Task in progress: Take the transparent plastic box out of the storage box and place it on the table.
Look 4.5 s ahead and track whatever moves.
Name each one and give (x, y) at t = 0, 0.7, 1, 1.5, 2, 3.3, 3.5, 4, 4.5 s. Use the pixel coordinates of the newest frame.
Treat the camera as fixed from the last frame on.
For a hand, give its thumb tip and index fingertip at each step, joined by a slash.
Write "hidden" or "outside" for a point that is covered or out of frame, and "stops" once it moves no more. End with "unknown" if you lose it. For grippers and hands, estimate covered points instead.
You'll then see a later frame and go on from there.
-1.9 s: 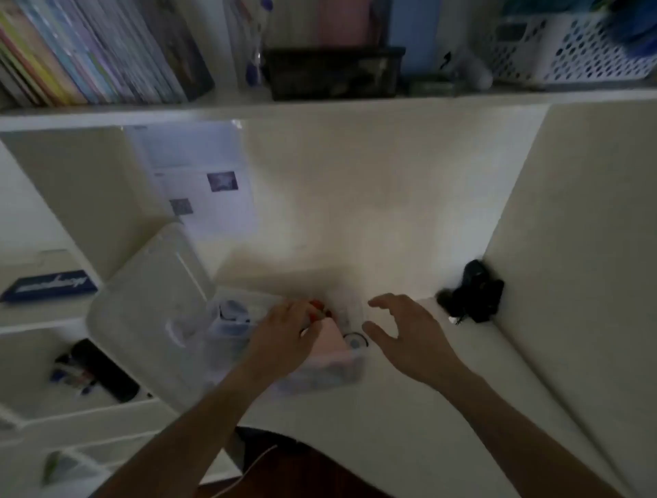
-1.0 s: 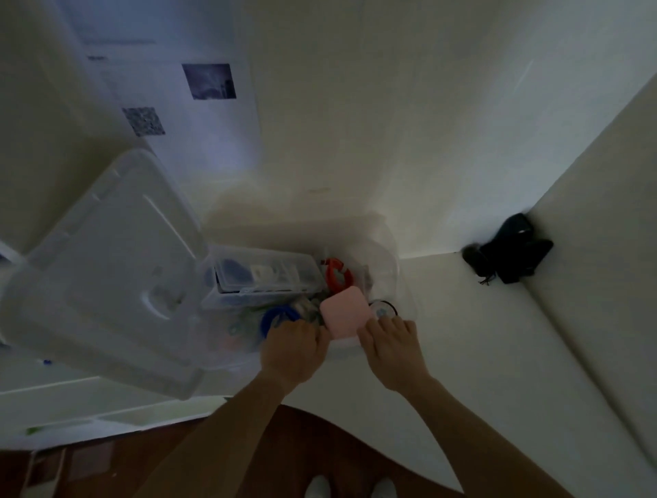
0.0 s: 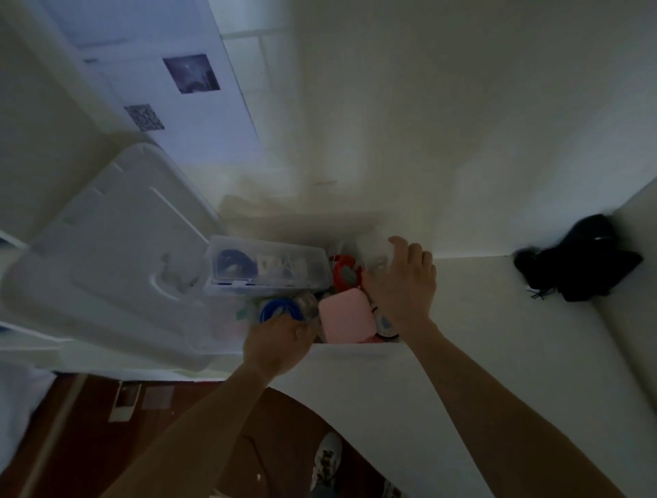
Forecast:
small clear box with white rim: (380, 259) (393, 274) (468, 271) (432, 281) stops
long clear box with cables: (267, 267) (267, 267) (267, 267) (267, 267) (267, 267) (352, 235) (489, 277) (517, 342) (479, 300)
left hand: (308, 321)/(299, 342) (375, 282)/(372, 264) (380, 281)/(385, 281) (361, 321)/(358, 304) (295, 279)/(300, 295) (313, 268)/(304, 255) (390, 310)/(385, 300) (421, 344)/(413, 327) (422, 345)/(412, 336)
right hand: (373, 273)/(394, 246) (409, 301)/(458, 280) (483, 296)/(493, 295) (443, 303)/(450, 299) (398, 270)/(405, 257) (361, 298)/(406, 222) (481, 355)/(568, 305) (506, 368)/(571, 361) (469, 305)/(506, 317)

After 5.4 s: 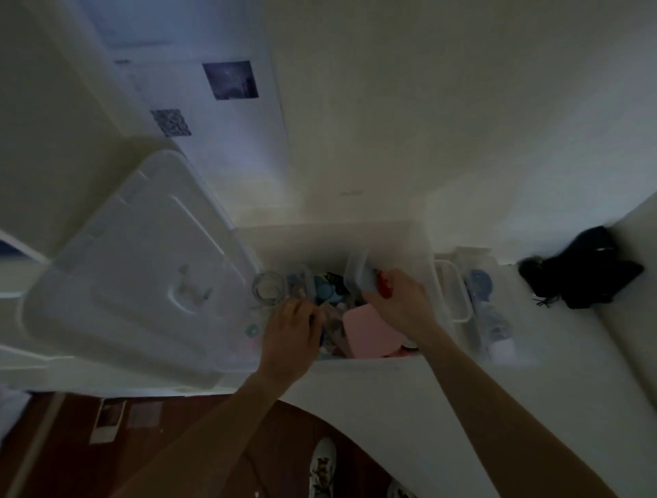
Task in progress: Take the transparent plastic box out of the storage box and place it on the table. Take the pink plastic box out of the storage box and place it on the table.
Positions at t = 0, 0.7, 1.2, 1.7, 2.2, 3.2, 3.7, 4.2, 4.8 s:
gray-blue rectangular lid: (366, 277) (342, 272) (358, 293) (549, 296) (620, 347) (537, 417) (604, 383) (594, 338) (592, 339)
empty clear rectangular container: (358, 274) (337, 278) (346, 297) (421, 297) (469, 332) (535, 422) (610, 384) (600, 340) (599, 339)
left hand: (314, 317)/(313, 320) (319, 275)/(304, 265) (317, 290)/(323, 278) (419, 291)/(433, 289) (484, 312)/(492, 310) (554, 390)/(501, 360) (543, 388)/(525, 384) (538, 377)/(528, 371) (409, 311)/(411, 301)
right hand: (365, 291)/(380, 283) (327, 306)/(322, 291) (384, 284)/(407, 265) (615, 332)/(619, 323) outside (607, 448)/(600, 435) (649, 397)/(639, 412) (632, 363)/(643, 377) (455, 320)/(458, 303)

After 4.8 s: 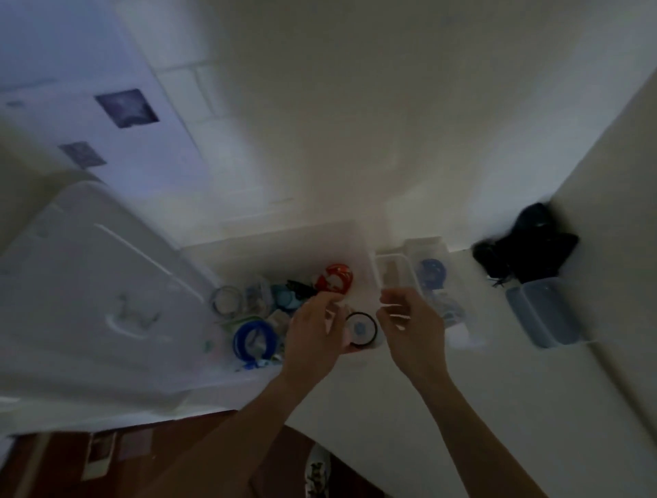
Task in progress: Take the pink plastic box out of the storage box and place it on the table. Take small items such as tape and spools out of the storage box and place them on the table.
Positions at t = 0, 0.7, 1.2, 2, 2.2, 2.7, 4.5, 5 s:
pink square box: (326, 330) (327, 328) (331, 308) (493, 337) (512, 339) (499, 337) (580, 376) (589, 376)
left hand: (339, 309)/(341, 300) (284, 328)/(284, 313) (286, 304)/(287, 291) (511, 341)/(490, 329) (553, 362)/(512, 334) (581, 370)/(544, 329) (476, 391)/(480, 390) (322, 316)/(324, 308)
right hand: (382, 312)/(382, 295) (310, 335)/(325, 297) (324, 294)/(338, 284) (580, 389)/(585, 383) (606, 408)/(610, 406) (624, 411)/(632, 411) (646, 386)/(632, 389) (370, 313)/(374, 301)

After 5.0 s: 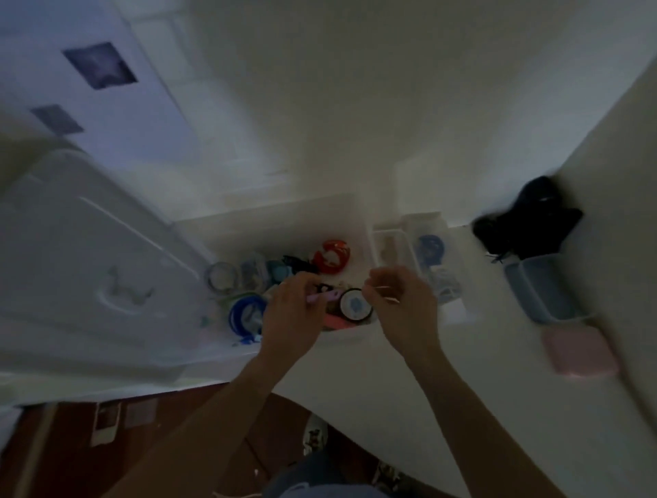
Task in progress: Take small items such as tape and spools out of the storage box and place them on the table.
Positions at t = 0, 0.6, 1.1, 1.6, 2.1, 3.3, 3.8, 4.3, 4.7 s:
jar with round black-rimmed lid: (355, 305) (349, 299) (464, 323) (515, 308) (524, 306) stops
coiled red cable: (331, 256) (331, 256) (331, 256) (331, 256) (331, 256) (322, 268) (435, 239) (444, 270) (442, 271)
coiled white cable: (222, 276) (222, 276) (222, 276) (222, 276) (222, 276) (222, 276) (222, 276) (222, 276) (244, 267)
left hand: (317, 292)/(319, 284) (287, 315)/(288, 310) (294, 312)/(289, 318) (289, 321)/(283, 319) (296, 305)/(296, 315) (242, 314)/(240, 317) (249, 313)/(245, 312) (248, 309)/(250, 307) (213, 285)/(211, 258)
right hand: (366, 289)/(371, 277) (354, 308)/(345, 285) (444, 337)/(469, 306) (494, 304)/(529, 309) (453, 280)/(486, 260) (318, 256)/(326, 251) (432, 241)/(435, 242) (432, 254)/(447, 252) (284, 288)/(280, 282)

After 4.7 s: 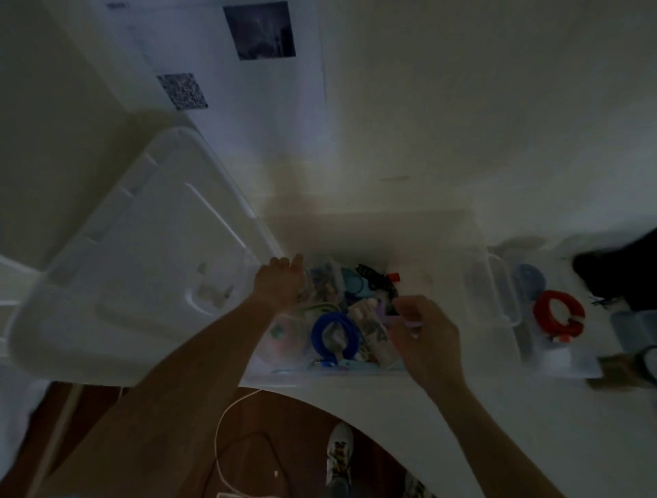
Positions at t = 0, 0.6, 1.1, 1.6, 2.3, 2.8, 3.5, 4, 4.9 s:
coiled white cable: (330, 279) (407, 272) (535, 326) (584, 277) (545, 278) stops
small clear box of colorful clips: (323, 281) (323, 281) (323, 281) (323, 281) (323, 281) (323, 281) (329, 272) (330, 277) (591, 423)
left hand: (291, 291)/(291, 260) (405, 259)/(401, 261) (527, 307)/(527, 315) (523, 311)/(532, 313) (403, 289)/(408, 285) (322, 281)/(295, 270) (317, 291)/(315, 293) (322, 292)/(312, 297) (548, 385)/(546, 367)
right hand: (394, 316)/(393, 309) (431, 292)/(449, 269) (607, 336)/(585, 331) (591, 277)/(618, 285) (592, 286)/(587, 283) (373, 284)/(373, 273) (339, 276)/(344, 286) (342, 285)/(349, 292) (614, 451)/(615, 451)

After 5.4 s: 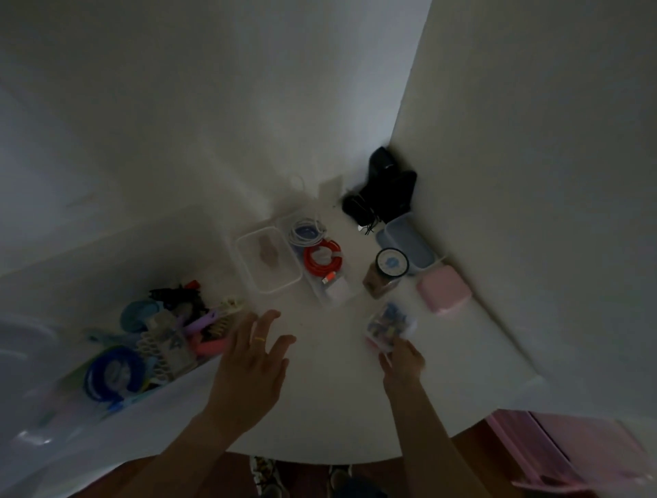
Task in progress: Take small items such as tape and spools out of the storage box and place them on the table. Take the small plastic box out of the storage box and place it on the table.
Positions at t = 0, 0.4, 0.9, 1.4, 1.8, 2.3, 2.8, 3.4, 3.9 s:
small clear box of colorful clips: (389, 327) (400, 298) stops
small flat clear case with beige contents: (170, 341) (170, 341) (170, 341) (170, 341) (152, 342) (151, 341) (361, 365) (426, 348) (445, 326)
round clear container with green sticker: hidden hidden hidden hidden (58, 407) (48, 380) (273, 352) (373, 363) (387, 353)
left hand: (282, 359)/(284, 339) (283, 362)/(285, 345) (223, 326)/(217, 309) (53, 396)/(23, 379) (50, 446)/(7, 377) (47, 409)/outside (273, 405)/(238, 316) (396, 398)/(369, 328) (407, 386)/(380, 324)
right hand: (388, 335)/(388, 336) (397, 310)/(395, 319) (279, 320)/(286, 312) (144, 333)/(146, 305) (162, 359)/(171, 336) (154, 341)/(147, 347) (363, 370)/(354, 361) (421, 348)/(424, 354) (384, 363)/(401, 325)

